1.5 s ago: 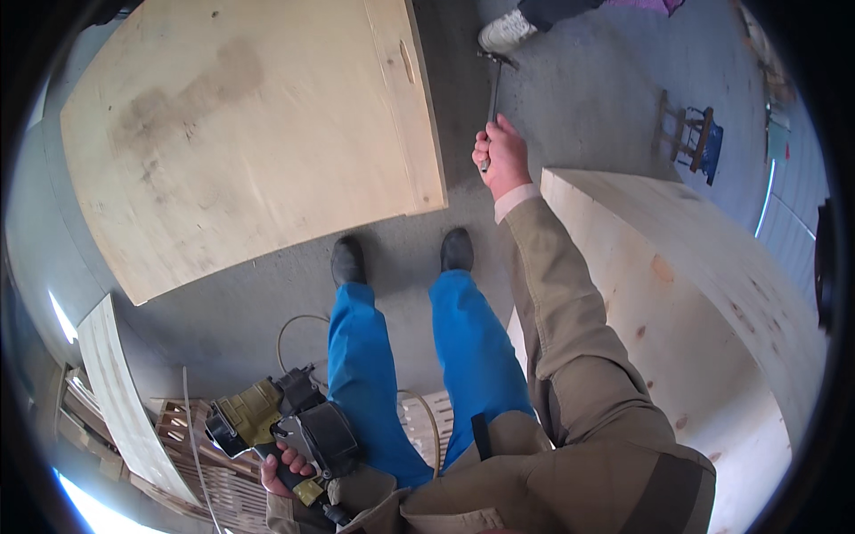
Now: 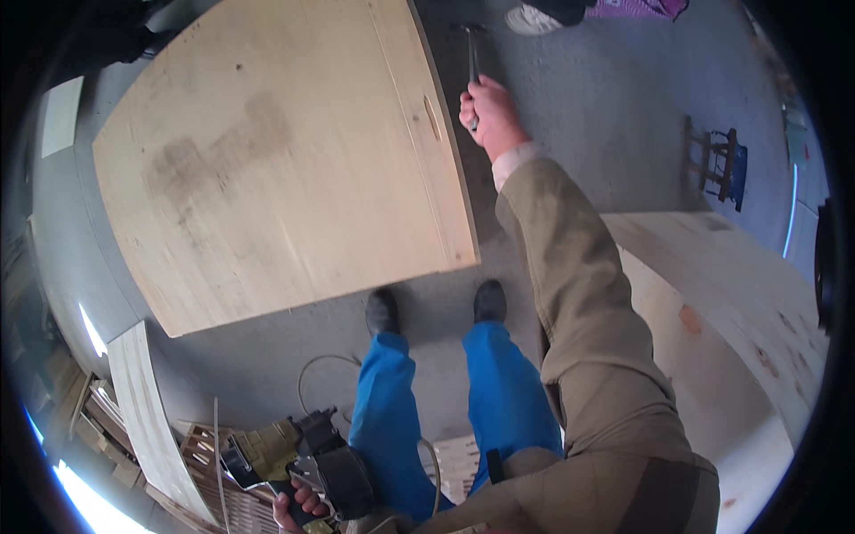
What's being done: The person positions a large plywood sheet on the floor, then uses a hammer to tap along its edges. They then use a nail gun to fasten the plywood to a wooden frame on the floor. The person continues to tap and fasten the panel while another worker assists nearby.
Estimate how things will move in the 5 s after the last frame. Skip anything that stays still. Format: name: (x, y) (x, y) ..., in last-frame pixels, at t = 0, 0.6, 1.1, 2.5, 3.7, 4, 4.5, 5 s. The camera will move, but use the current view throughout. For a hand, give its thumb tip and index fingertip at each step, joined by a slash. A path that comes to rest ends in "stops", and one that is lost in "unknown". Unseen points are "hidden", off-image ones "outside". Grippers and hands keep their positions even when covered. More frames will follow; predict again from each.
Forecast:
claw hammer: (473, 69) (510, 108) (488, 104) (511, 175) (488, 372) (477, 343) (473, 344) (461, 335)
yellow and black coil nail gun: (294, 465) (295, 456) (294, 458) (298, 458) (302, 461) (311, 461) (288, 455) (293, 454)
left hand: (279, 493)/(295, 483) (274, 490)/(290, 480) (279, 486)/(293, 477) (273, 487)/(289, 477) (284, 481)/(294, 471) (294, 490)/(302, 476) (264, 475)/(276, 466) (271, 477)/(284, 469)
right hand: (471, 84)/(476, 77) (509, 128)/(513, 115) (481, 128)/(489, 116) (512, 201)/(516, 185) (479, 377)/(482, 381) (463, 354)/(466, 357) (457, 344)/(462, 345) (448, 346)/(454, 351)

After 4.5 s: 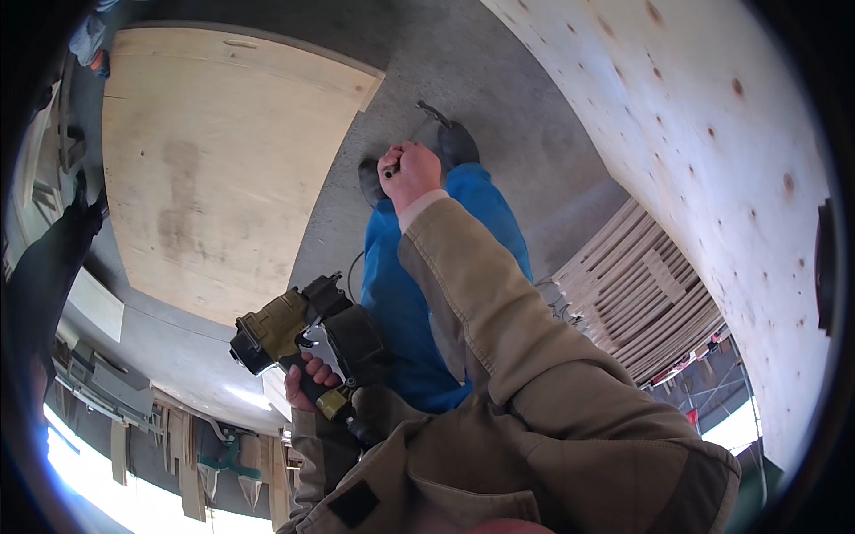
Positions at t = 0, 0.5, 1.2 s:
claw hammer: (415, 133) (390, 134) (411, 134)

